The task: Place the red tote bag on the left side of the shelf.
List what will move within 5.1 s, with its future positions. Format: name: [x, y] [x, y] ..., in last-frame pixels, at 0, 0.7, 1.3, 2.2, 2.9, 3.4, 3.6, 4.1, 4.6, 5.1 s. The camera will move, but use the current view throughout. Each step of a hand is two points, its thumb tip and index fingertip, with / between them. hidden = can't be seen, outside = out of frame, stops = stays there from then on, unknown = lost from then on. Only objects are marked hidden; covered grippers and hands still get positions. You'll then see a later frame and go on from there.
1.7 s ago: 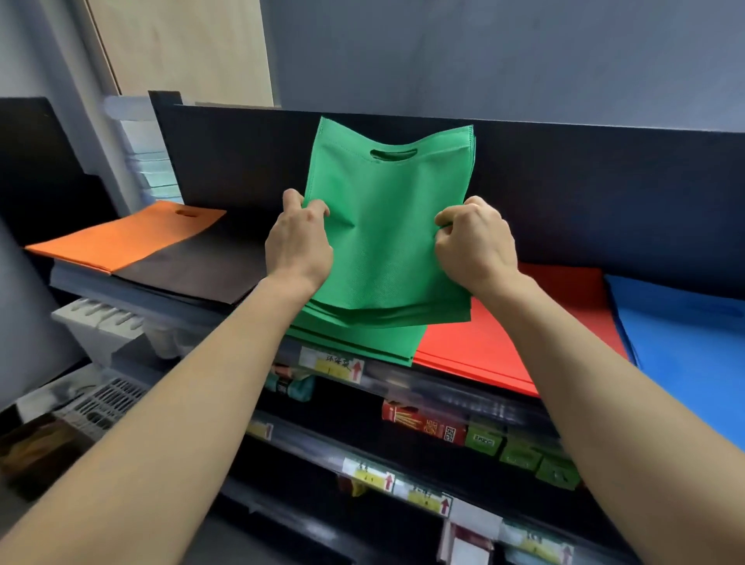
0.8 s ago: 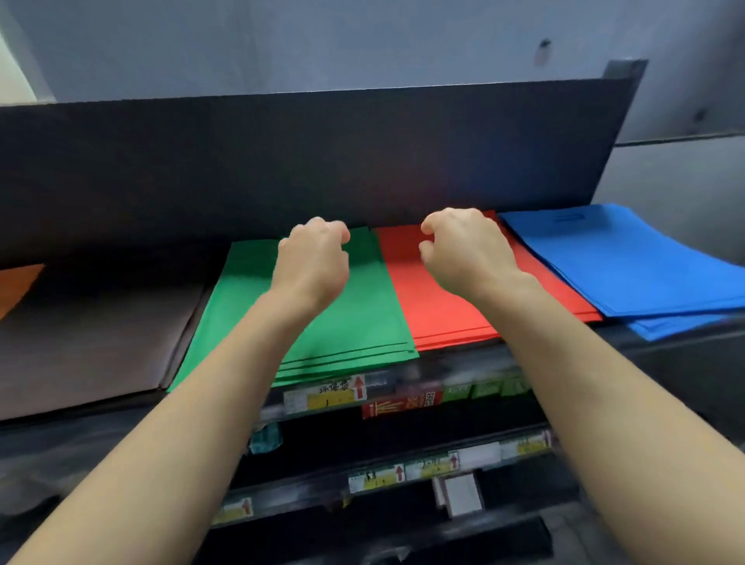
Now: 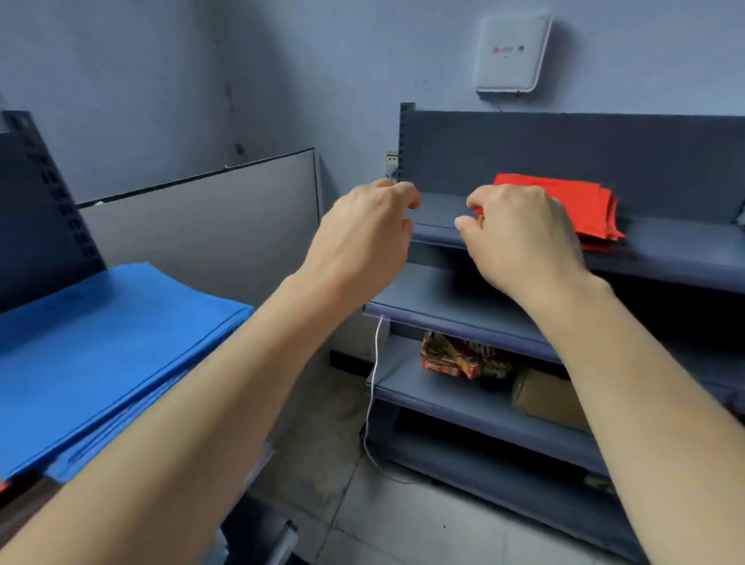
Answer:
red tote bags: [565, 204] [565, 204] [565, 204] [557, 204] [566, 204] [568, 205] [564, 206] [568, 207] [537, 204] [508, 201]
left hand: [405, 208]/[414, 190] [486, 177]/[492, 176] [488, 195]/[489, 201] [518, 210]/[498, 213] [521, 210]/[527, 202] [525, 212]/[532, 202] [524, 212]/[525, 193] [521, 209]/[545, 209] [492, 190]/[492, 175] [473, 207]/[473, 205]
right hand: [462, 208]/[472, 205] [570, 175]/[583, 180] [578, 191]/[598, 195] [592, 220]/[611, 222] [619, 223]/[627, 215] [616, 224]/[617, 221] [602, 221]/[615, 223] [602, 222]/[616, 221] [573, 209]/[590, 210] [546, 208]/[566, 209]

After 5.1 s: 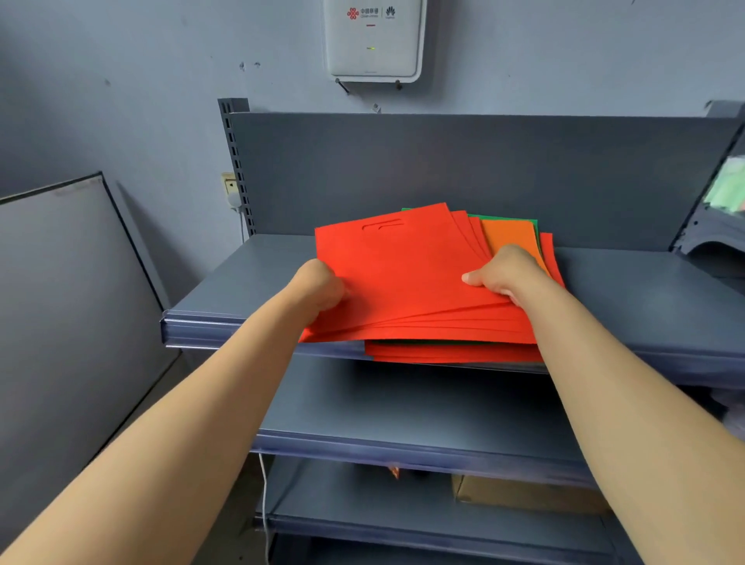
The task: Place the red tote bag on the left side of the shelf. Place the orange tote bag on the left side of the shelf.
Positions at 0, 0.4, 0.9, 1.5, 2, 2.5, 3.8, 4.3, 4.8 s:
red tote bags: [402, 274] [387, 284] [287, 221] outside hidden hidden hidden hidden hidden
left hand: [345, 291]/[344, 285] [305, 287]/[327, 260] [199, 270]/[233, 225] outside unknown
right hand: [461, 277]/[490, 272] [441, 278]/[477, 271] [371, 236]/[350, 218] [140, 256]/[106, 226] unknown

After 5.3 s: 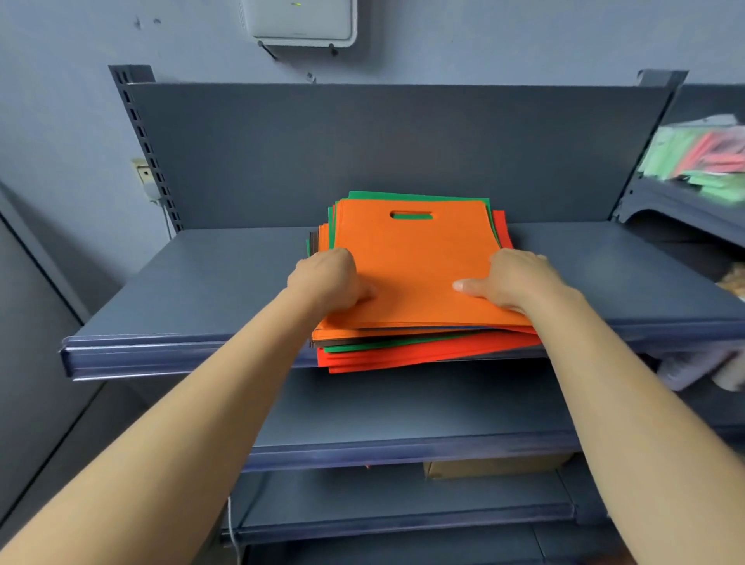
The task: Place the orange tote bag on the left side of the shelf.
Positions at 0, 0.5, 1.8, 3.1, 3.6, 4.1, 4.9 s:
orange tote bags: [413, 262] [431, 259] [429, 254] [349, 255] [94, 343] hidden hidden
left hand: [374, 288]/[344, 284] [369, 284]/[363, 258] [364, 279]/[360, 252] [258, 263]/[285, 231] outside unknown
right hand: [452, 280]/[492, 282] [454, 277]/[492, 288] [455, 276]/[490, 288] [410, 232]/[400, 216] [227, 312]/[204, 277] unknown

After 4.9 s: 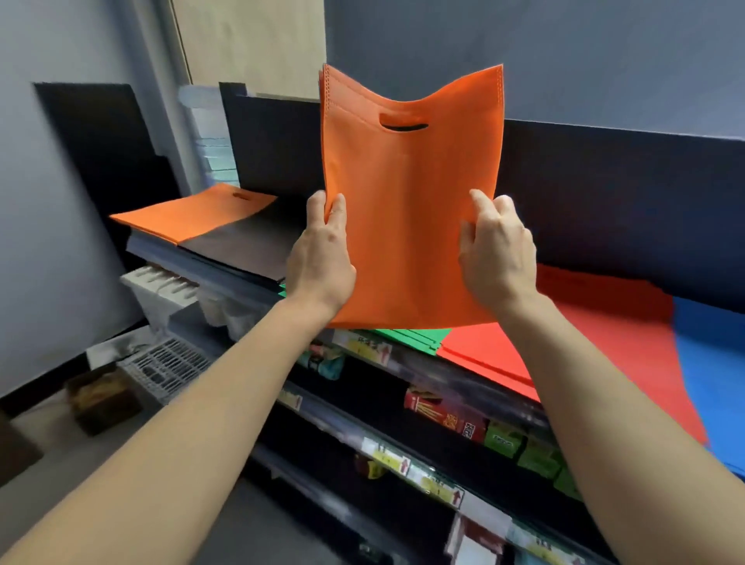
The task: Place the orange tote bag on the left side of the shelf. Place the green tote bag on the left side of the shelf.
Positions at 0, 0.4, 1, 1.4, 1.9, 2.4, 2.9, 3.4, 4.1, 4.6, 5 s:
orange tote bags: [410, 210] [328, 184] [175, 176] [158, 181] [200, 196] [215, 223] [225, 225] [225, 225] hidden hidden hidden
left hand: [325, 249]/[333, 186] [251, 217]/[251, 159] [80, 193]/[80, 145] [73, 180]/[78, 148] [124, 175]/[141, 161] [150, 195]/[168, 190] [171, 175]/[186, 166] [236, 187]/[258, 180] unknown
right hand: [474, 213]/[477, 182] [384, 181]/[380, 164] [211, 171]/[215, 172] [175, 166]/[184, 165] [204, 178]/[211, 182] [205, 205]/[214, 206] [198, 187]/[207, 188] [258, 220]/[284, 217] unknown

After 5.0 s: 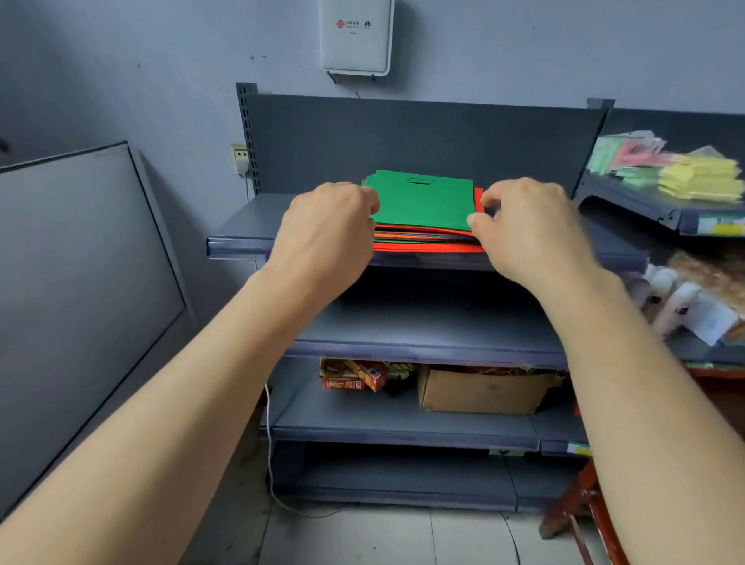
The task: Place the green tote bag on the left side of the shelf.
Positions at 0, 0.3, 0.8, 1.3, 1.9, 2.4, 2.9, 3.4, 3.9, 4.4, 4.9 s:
green tote bags: [421, 200] [421, 200] [421, 200] [421, 200] [426, 198] [425, 198] [382, 204] [371, 176] [370, 194] [198, 220] hidden
left hand: [359, 209]/[366, 206] [395, 171]/[397, 173] [381, 205]/[377, 205] [396, 215]/[372, 216] [383, 212]/[389, 213] [373, 209]/[384, 207] [333, 210]/[334, 210] [317, 191]/[330, 167] [324, 200]/[337, 183] [97, 277]/[124, 228] unknown
right hand: [479, 207]/[486, 205] [490, 173]/[498, 175] [464, 203]/[482, 213] [449, 213]/[472, 220] [447, 214]/[464, 224] [446, 214]/[464, 221] [416, 206]/[431, 211] [414, 182]/[406, 170] [405, 193]/[388, 175] [257, 204]/[229, 186] outside

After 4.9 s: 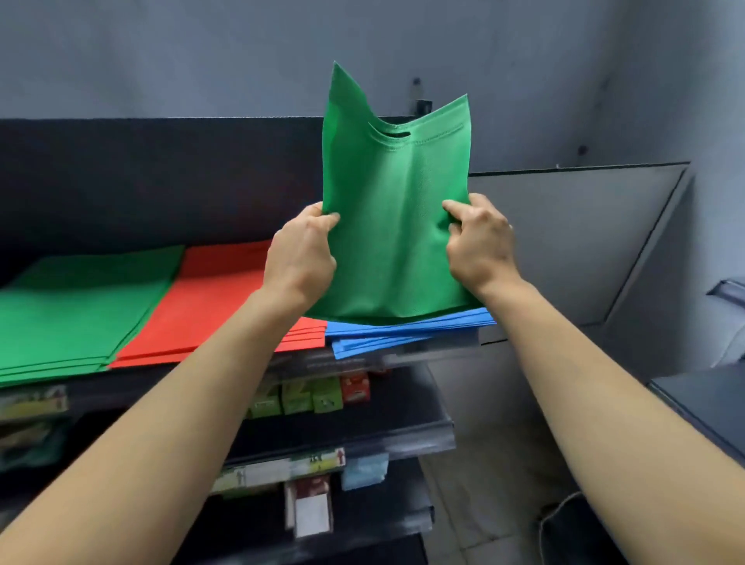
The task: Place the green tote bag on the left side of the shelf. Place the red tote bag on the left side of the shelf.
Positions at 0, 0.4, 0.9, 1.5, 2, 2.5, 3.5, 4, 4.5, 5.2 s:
green tote bags: [393, 215] [209, 226] [55, 250] [48, 317] [86, 311] [86, 311] hidden hidden hidden hidden
left hand: [305, 244]/[332, 204] [87, 274]/[111, 225] outside outside outside [262, 215]/[291, 203] outside outside outside outside
right hand: [460, 222]/[448, 193] [280, 222]/[258, 209] [122, 233]/[110, 221] [77, 302]/[92, 293] [96, 271]/[91, 274] [340, 226]/[359, 214] outside outside outside outside

